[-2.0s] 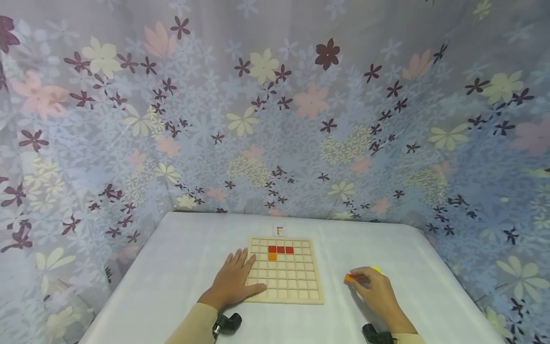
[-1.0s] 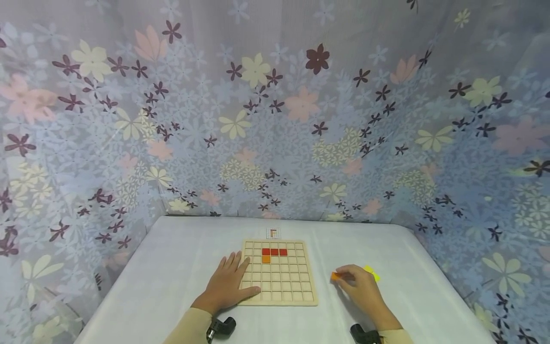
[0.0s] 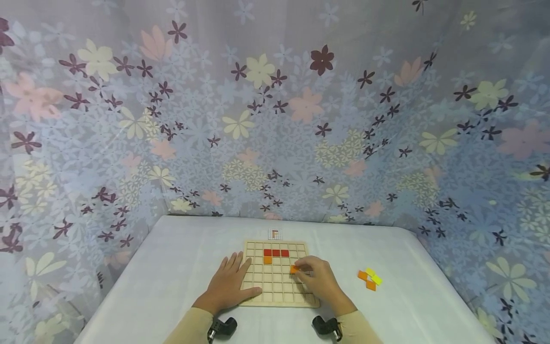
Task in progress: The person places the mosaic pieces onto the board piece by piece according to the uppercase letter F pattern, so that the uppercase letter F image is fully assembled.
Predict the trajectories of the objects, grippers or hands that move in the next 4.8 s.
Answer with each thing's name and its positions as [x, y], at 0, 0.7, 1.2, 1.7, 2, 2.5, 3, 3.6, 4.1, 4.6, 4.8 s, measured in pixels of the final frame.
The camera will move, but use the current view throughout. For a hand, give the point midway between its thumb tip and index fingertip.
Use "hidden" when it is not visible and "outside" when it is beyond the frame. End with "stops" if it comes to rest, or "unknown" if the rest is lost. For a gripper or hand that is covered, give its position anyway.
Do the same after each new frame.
orange square tile: [294, 270] [268, 268] stops
right hand: [302, 268] [275, 266] [274, 267] [280, 266] [291, 268] [323, 272] [363, 276] [378, 287] stops

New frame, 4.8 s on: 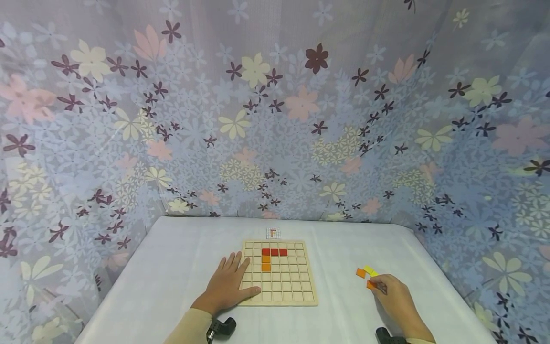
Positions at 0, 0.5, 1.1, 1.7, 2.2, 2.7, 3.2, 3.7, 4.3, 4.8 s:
orange square tile: [371, 285] [370, 285] [346, 278] [303, 271] [274, 274] [266, 275] stops
right hand: [377, 285] [376, 284] [351, 276] [310, 270] [281, 272] [273, 273] [273, 274] [273, 274] [287, 270] [327, 267]

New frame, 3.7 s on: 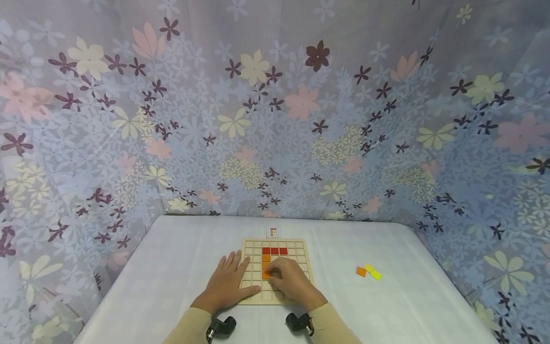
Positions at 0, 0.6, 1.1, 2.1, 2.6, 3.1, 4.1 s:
orange square tile: [361, 271] [361, 271] [361, 271] [360, 273] [355, 271] [345, 272] [296, 275]
right hand: [273, 273] [287, 269] [327, 266] [368, 272] [363, 270] [352, 270] [303, 273]

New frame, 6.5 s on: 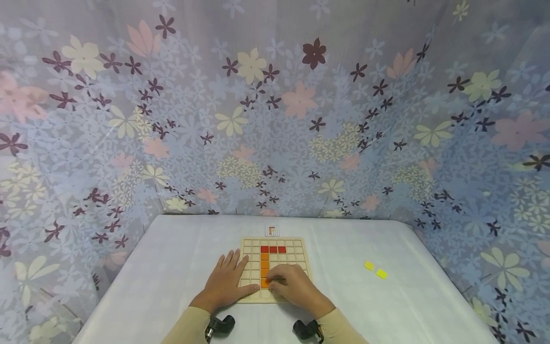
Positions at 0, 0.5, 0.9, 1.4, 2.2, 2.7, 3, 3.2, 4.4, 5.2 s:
yellow square tile: [369, 266] [369, 266] [369, 265] [369, 265] [362, 263] [336, 259] [319, 259] [311, 260] [275, 265] [274, 266]
right hand: [275, 279] [318, 257] [367, 254] [374, 263] [369, 261] [343, 257] [327, 256] [318, 256] [282, 261] [280, 263]

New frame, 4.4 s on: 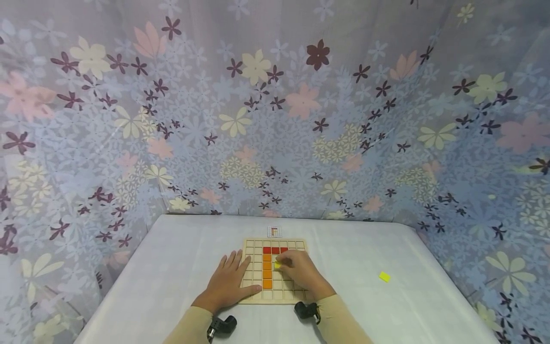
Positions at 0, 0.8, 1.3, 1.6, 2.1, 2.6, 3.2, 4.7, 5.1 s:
yellow square tile: [385, 276] [385, 276] [385, 276] [385, 276] [385, 276] [385, 276] [383, 276] [323, 259] [303, 261]
right hand: [284, 262] [282, 264] [298, 256] [324, 251] [381, 259] [389, 271] [390, 271] [330, 255] [310, 256]

